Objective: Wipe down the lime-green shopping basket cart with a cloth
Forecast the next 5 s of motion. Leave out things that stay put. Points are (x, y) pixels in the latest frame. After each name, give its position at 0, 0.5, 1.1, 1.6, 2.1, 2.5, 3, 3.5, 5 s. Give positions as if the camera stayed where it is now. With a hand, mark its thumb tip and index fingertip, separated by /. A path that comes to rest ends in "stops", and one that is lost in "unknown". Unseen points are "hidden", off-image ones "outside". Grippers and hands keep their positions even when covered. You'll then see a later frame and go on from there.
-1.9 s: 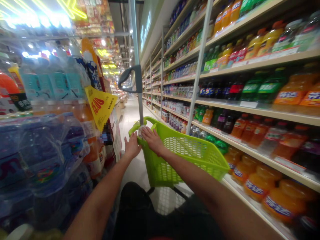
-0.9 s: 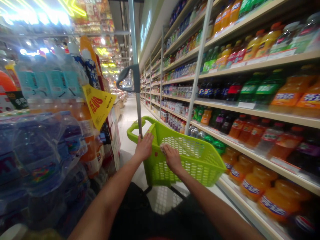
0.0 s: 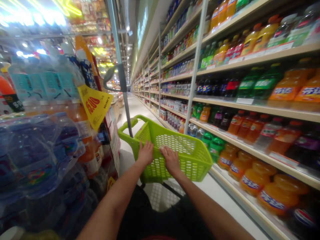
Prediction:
small white cloth: (163, 149) (165, 148) (174, 149) (200, 155) (208, 158) (176, 152) (166, 149) (161, 146) (139, 140)
left hand: (149, 152)/(152, 143) (155, 158)/(159, 147) (161, 160)/(166, 149) (165, 161)/(168, 149) (167, 163)/(168, 150) (160, 160)/(162, 148) (156, 157)/(157, 146) (148, 153)/(149, 142) (128, 149)/(129, 136)
right hand: (168, 156)/(161, 149) (171, 157)/(164, 149) (178, 159)/(170, 150) (200, 164)/(194, 154) (209, 166)/(205, 156) (181, 161)/(175, 152) (170, 159)/(164, 148) (165, 154)/(160, 146) (143, 147)/(137, 140)

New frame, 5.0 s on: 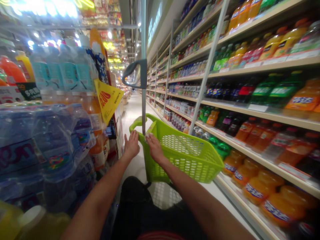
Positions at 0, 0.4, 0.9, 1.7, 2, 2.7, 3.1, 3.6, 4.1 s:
small white cloth: (147, 137) (147, 136) (151, 137) (148, 142) (144, 145) (147, 148) (155, 140) (165, 146) (173, 161)
left hand: (137, 145)/(138, 133) (136, 145)/(138, 132) (138, 145)/(140, 133) (142, 154)/(145, 147) (136, 161)/(135, 152) (142, 165)/(142, 152) (146, 163)/(148, 151) (153, 165)/(156, 153) (161, 169)/(165, 157)
right hand: (151, 144)/(146, 137) (152, 144)/(146, 137) (155, 146)/(150, 138) (152, 148)/(145, 141) (147, 153)/(141, 148) (149, 156)/(144, 151) (157, 150)/(152, 143) (168, 157)/(162, 149) (175, 169)/(168, 161)

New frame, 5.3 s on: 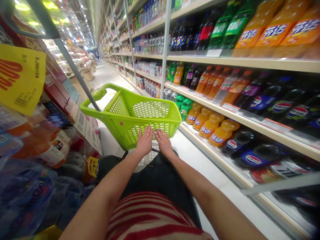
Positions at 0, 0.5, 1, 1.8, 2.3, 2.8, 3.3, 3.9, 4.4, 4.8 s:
small white cloth: (157, 132) (163, 127) (174, 123) (162, 130) (156, 124) (149, 121) (144, 129) (140, 127) (133, 130) (123, 126)
left hand: (149, 141)/(152, 130) (156, 140)/(159, 128) (165, 138)/(168, 128) (154, 140)/(157, 129) (145, 139)/(147, 127) (138, 138)/(140, 126) (135, 139)/(136, 127) (131, 138)/(132, 127) (125, 138)/(126, 126) (113, 137)/(112, 124)
right hand: (159, 139)/(154, 133) (164, 135)/(159, 130) (174, 131)/(170, 125) (164, 137)/(159, 132) (158, 131)/(153, 126) (152, 130)/(146, 123) (149, 135)/(143, 129) (144, 135)/(137, 129) (136, 136)/(129, 132) (128, 133)/(121, 129)

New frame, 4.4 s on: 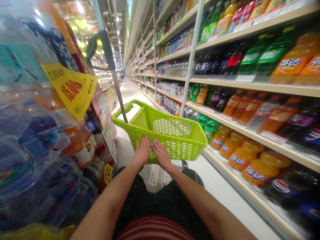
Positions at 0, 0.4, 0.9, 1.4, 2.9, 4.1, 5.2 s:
small white cloth: (154, 144) (145, 138) (136, 131) (129, 130) (149, 132) (174, 139) (188, 138)
left hand: (146, 150)/(149, 139) (135, 147)/(136, 135) unknown
right hand: (156, 150)/(150, 145) (150, 146)/(143, 141) (140, 138)/(134, 133) (134, 139)/(128, 133) (153, 140)/(147, 134) (176, 145)/(171, 139) (189, 146)/(185, 137)

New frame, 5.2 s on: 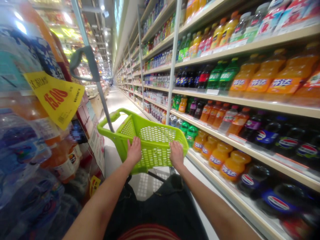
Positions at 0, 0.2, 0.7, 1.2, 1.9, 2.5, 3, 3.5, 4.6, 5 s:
lime-green shopping basket cart: (145, 141) (145, 142) (146, 144) (147, 144) (148, 144) (152, 142) (152, 139) stops
small white cloth: (173, 143) (173, 143) (147, 141) (142, 140) (134, 139) (147, 137) (135, 132) (137, 142) (134, 136) (138, 150)
left hand: (138, 151)/(139, 139) (138, 151)/(140, 140) (137, 151)/(140, 140) (133, 149)/(134, 139) (130, 150)/(131, 139) (130, 149)/(131, 137) (118, 145)/(118, 131) (119, 147)/(119, 131) stops
right hand: (174, 151)/(170, 143) (175, 149)/(171, 142) (151, 146)/(146, 138) (145, 145)/(141, 138) (138, 144)/(134, 136) (150, 141)/(146, 134) (138, 138)/(134, 130) (140, 150)/(133, 145) (138, 144)/(132, 137) (142, 155)/(136, 150)

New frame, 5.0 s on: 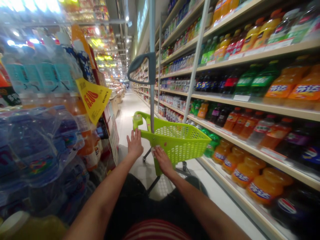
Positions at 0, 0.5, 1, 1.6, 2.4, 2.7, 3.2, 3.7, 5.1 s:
lime-green shopping basket cart: (171, 139) (171, 139) (171, 140) (171, 140) (167, 140) (166, 140) (165, 140) (166, 140) (149, 139)
small white cloth: (154, 150) (153, 145) (151, 139) (152, 134) (149, 135) (146, 135) (140, 134) (145, 134) (155, 132)
left hand: (139, 146)/(139, 130) (139, 146)/(139, 130) (139, 146)/(139, 130) (140, 142)/(140, 129) (142, 143)/(141, 132) (138, 139)/(140, 130) (138, 138)/(139, 129) (138, 138)/(139, 132) (151, 140)/(148, 128)
right hand: (159, 155)/(153, 149) (157, 152)/(151, 147) (154, 147)/(149, 142) (154, 140)/(150, 132) (152, 143)/(147, 134) (149, 142)/(144, 134) (145, 141)/(140, 133) (149, 139)/(145, 132) (160, 136)/(155, 129)

